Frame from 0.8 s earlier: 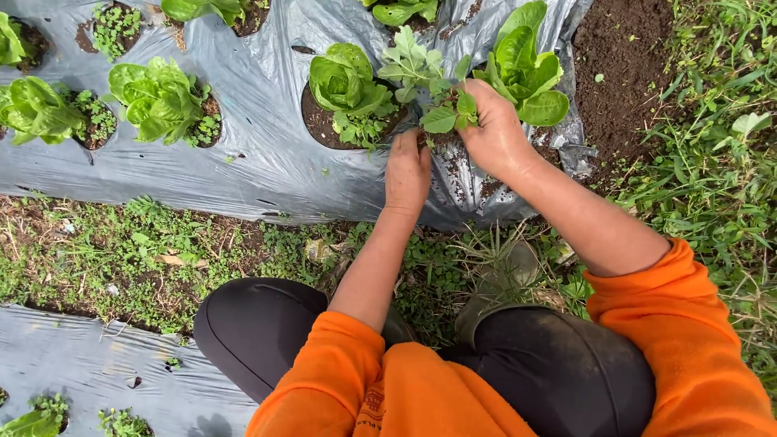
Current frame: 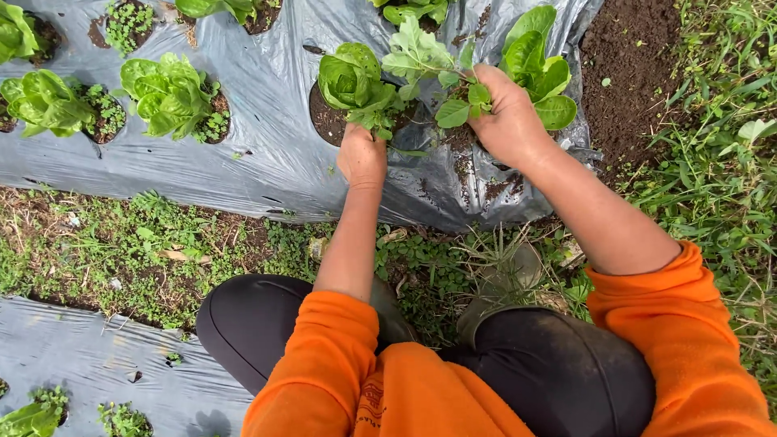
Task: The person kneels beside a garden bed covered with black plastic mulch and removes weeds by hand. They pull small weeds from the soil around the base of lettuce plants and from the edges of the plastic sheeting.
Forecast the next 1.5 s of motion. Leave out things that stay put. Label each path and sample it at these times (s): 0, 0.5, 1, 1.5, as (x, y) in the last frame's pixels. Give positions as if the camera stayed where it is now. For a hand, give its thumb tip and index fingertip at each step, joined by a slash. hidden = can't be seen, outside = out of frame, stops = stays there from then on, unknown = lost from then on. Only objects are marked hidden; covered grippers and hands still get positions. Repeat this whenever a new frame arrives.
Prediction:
bunch of broad-leaved weeds: (432, 73) (448, 79) (437, 81) (402, 92)
clump of small-leaved weeds: (374, 119) (387, 130) (382, 109) (331, 128)
left hand: (378, 133)/(369, 145) (386, 146)/(380, 144) (396, 113)/(390, 108) (353, 138)/(345, 133)
right hand: (473, 123)/(461, 78) (484, 123)/(469, 78) (471, 122)/(461, 77) (432, 113)/(412, 93)

